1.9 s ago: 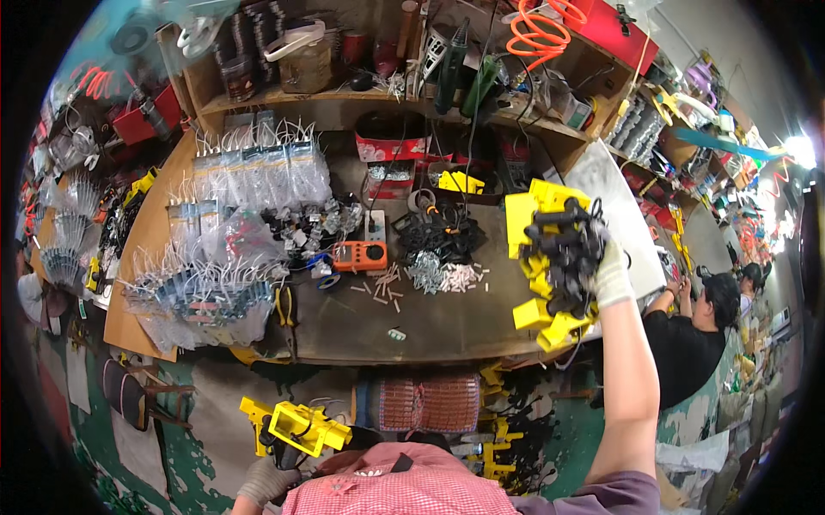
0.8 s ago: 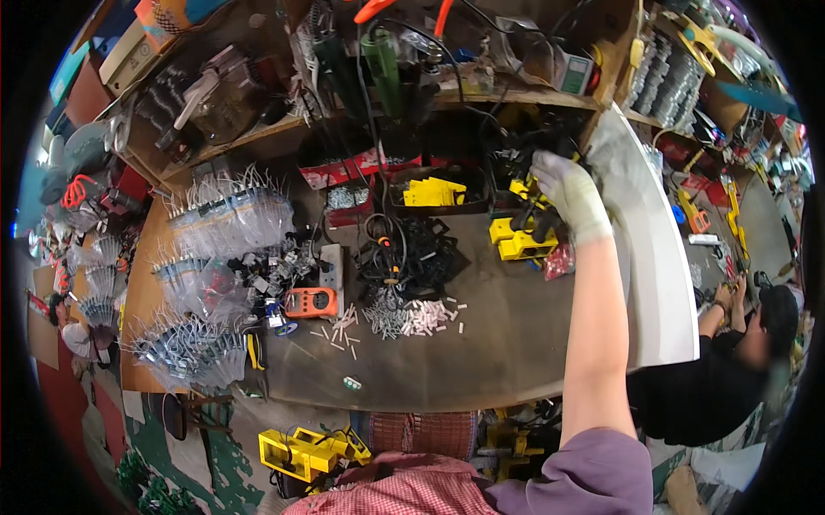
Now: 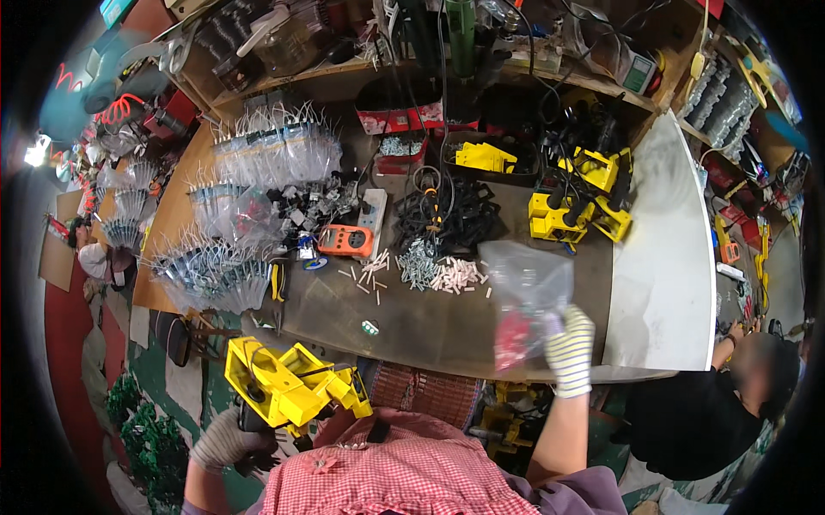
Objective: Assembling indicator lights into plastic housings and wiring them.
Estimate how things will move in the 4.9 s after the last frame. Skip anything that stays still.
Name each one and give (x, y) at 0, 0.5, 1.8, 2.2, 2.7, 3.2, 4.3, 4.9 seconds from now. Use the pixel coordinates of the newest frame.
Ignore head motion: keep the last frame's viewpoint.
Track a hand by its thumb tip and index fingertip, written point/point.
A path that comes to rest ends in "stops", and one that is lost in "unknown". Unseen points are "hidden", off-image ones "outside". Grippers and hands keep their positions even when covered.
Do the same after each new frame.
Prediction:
bunch of yellow housings with black cords: (294, 389) (420, 312) (575, 288) stops
clear plastic bag: (526, 299) hidden (395, 307) (395, 307) (395, 307) (395, 307) (441, 305) (456, 329)
pile of red and green indicator lights: (513, 335) hidden (392, 326) (392, 326) (392, 326) (392, 326) (429, 337) (469, 340)
stack of yellow plates: (485, 158) (485, 158) (485, 158) (481, 159) (495, 149) (433, 261) (329, 292) (329, 292)
left hand: (272, 443)/(272, 426) (333, 420)/(333, 387) (520, 358)/(529, 333) (352, 411)/(353, 398) (336, 416)/(338, 407) (347, 379)/(352, 370) (388, 317)/(399, 298) (426, 359)/(440, 346)
right hand: (546, 314)/(550, 308) (528, 371)/(479, 369) (585, 235)/(586, 224) (491, 170)/(498, 142) (504, 157)/(507, 145) (448, 262)/(441, 250) (465, 341)/(463, 340) (485, 338)/(495, 326)

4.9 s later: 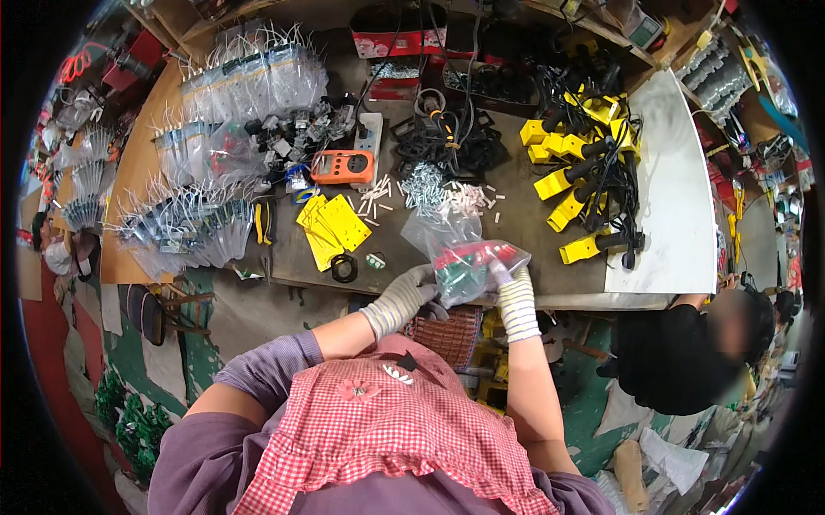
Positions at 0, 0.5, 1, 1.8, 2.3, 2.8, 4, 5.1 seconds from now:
clear plastic bag: (464, 255) (468, 254) (532, 189) (529, 190) (529, 190) (529, 190) (529, 190) hidden
pile of red and green indicator lights: (474, 267) (425, 239) (439, 232) stops
small black coiled ring: (343, 268) (343, 268) (343, 268) (343, 268) (361, 272) hidden hidden hidden
left hand: (438, 289)/(448, 274) (413, 249)/(442, 250) (419, 252)/(427, 254) (330, 255)/(328, 241) (366, 276)/(360, 264) (509, 117)/(512, 117) (312, 332)/(317, 325) (235, 365)/(238, 364)
right hand: (494, 263)/(500, 251) (488, 233)/(493, 207) (582, 224)/(609, 202) (474, 204)/(469, 208) (417, 374)/(405, 362) (431, 385)/(422, 375) (374, 228)/(396, 188) (419, 216)/(425, 220)

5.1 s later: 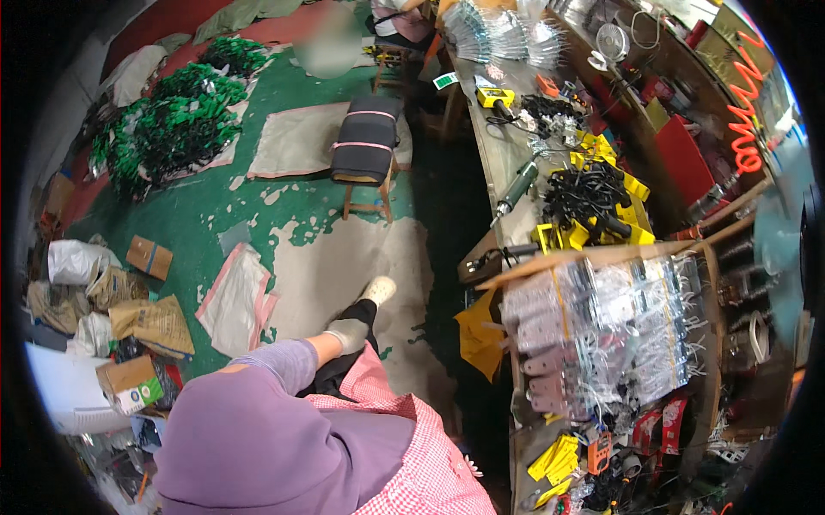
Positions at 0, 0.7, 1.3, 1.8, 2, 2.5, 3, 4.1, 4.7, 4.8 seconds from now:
yellow plate with holes: hidden hidden (447, 217) (424, 220) (409, 237) (507, 176) (545, 126) (540, 172) (529, 180) (528, 178)
yellow plate with red and green lights: hidden hidden (596, 187) (596, 187) (594, 187) (589, 158) (557, 144) (475, 211) (512, 164) (512, 163)
red wired indicator light: hidden hidden (458, 226) (486, 213) (498, 207) (528, 193) (579, 145) (567, 194) (532, 198) (532, 198)
left hand: (359, 340)/(357, 337) (411, 223)/(409, 227) (537, 118)/(546, 118) (595, 169)/(593, 169) (596, 170)/(594, 171) (596, 127)/(596, 139) (539, 118)/(567, 119) (464, 184)/(479, 195) (530, 136)/(528, 142) (530, 134)/(528, 141)
right hand: (559, 487)/(548, 480) (470, 260)/(479, 271) (444, 220)/(456, 226) (416, 222)/(425, 234) (400, 240)/(408, 252) (510, 183)/(522, 189) (555, 119)/(557, 137) (553, 179)/(553, 183) (520, 186)/(531, 192) (519, 184)/(531, 190)

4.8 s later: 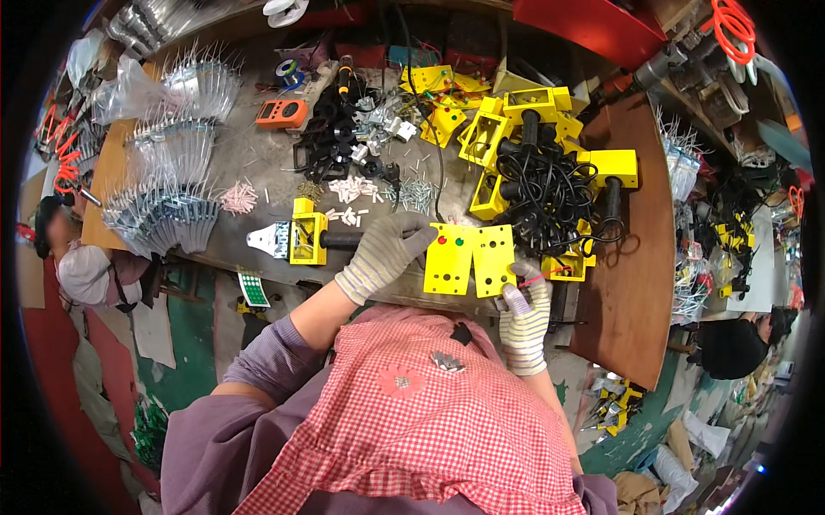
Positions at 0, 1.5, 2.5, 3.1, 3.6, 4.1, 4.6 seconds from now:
yellow plate with holes: (492, 260) (479, 342) (488, 308) (516, 306) (523, 302) (522, 302) (518, 298)
yellow plate with red and green lights: (449, 260) (454, 303) (459, 309) (469, 290) (470, 285) stops
red wired indicator light: (532, 282) (564, 309) (562, 316) (586, 311) (596, 309) (591, 311) (586, 307)
left hand: (434, 235)/(432, 230) (449, 276)/(455, 270) (476, 303)/(478, 274) (462, 253)/(471, 252) (454, 245)/(466, 248) (461, 246)/(469, 245) (464, 244)/(470, 248)
right hand: (506, 288)/(513, 269) (514, 314)/(512, 307) (510, 310)/(516, 306) (541, 301)/(546, 295) (551, 295)/(556, 290) (549, 298)/(553, 291) (545, 293)/(549, 288)

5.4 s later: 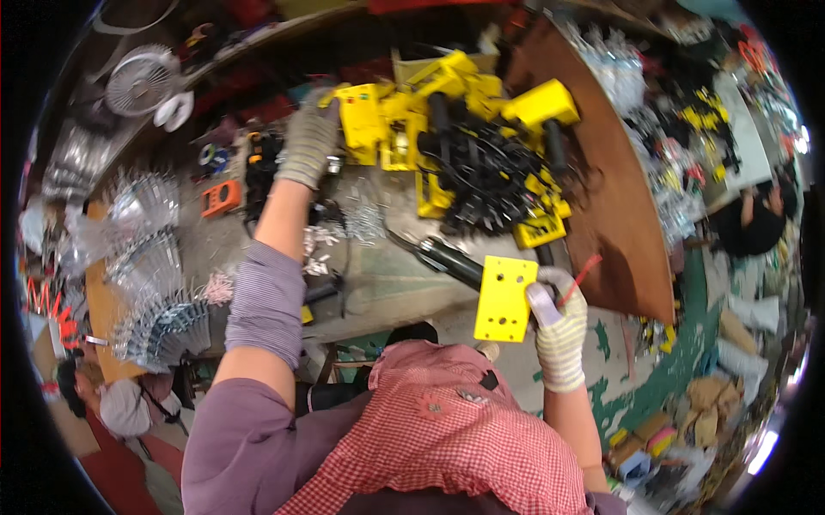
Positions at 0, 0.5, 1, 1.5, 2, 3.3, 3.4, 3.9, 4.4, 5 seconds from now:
yellow plate with holes: (505, 299) (609, 374) (678, 378) (704, 309) (708, 276) (751, 216) (755, 215) (730, 232) (701, 227) (693, 211)
red wired indicator light: (577, 281) (647, 360) (676, 380) (702, 318) (716, 267) (753, 225) (757, 227) (730, 233) hidden hidden
green wired indicator light: hidden hidden hidden hidden hidden hidden hidden hidden (697, 195) (722, 190)
left hand: (335, 104)/(329, 97) (610, 360)/(603, 355) (680, 372)/(679, 361) (697, 315)/(709, 298) (707, 272)/(704, 255) (753, 238)/(752, 228) (757, 239)/(756, 230) (733, 238)/(729, 226) (702, 220)/(693, 218) (693, 202)/(685, 200)
right hand: (536, 286)/(534, 278) (633, 372)/(630, 358) (678, 394)/(667, 394) (706, 313)/(703, 315) (716, 271)/(719, 264) (753, 237)/(759, 232) (757, 236)/(763, 234) (732, 236)/(731, 230) (695, 198)/(697, 194) (723, 192)/(726, 187)

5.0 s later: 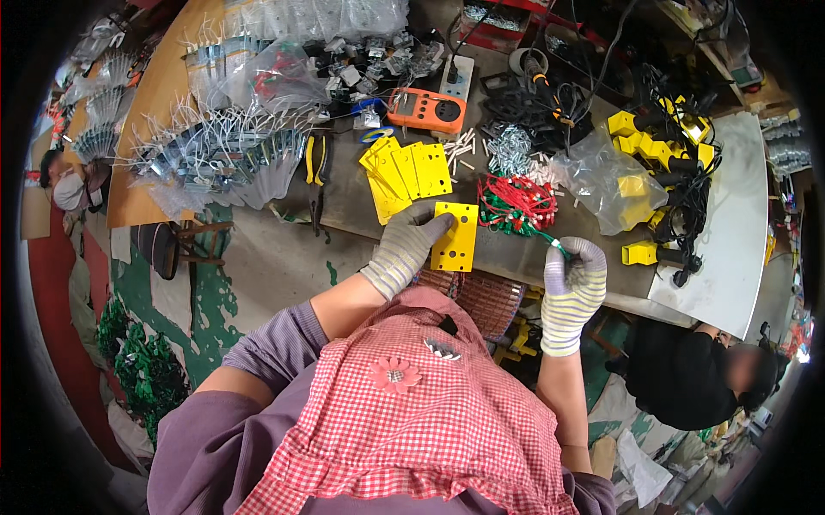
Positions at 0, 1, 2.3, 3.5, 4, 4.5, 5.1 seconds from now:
yellow plate with holes: (454, 237) (484, 248) (481, 232) (487, 239) (481, 228) (490, 227) (493, 222)
green wired indicator light: (552, 243) (537, 224) (511, 226) (492, 234) (500, 226) (507, 217) hidden
left hand: (451, 218)/(451, 211) (477, 219)/(486, 219) (482, 219)/(474, 204) (485, 222)/(481, 213) (477, 209)/(478, 209) (486, 210)/(479, 201) (492, 207)/(490, 191)
right hand: (555, 248)/(566, 244) (551, 236)/(548, 218) (525, 242)/(530, 233) (482, 243)/(502, 219) (477, 236)/(490, 211) (501, 224)/(503, 211) (501, 211)/(516, 195)

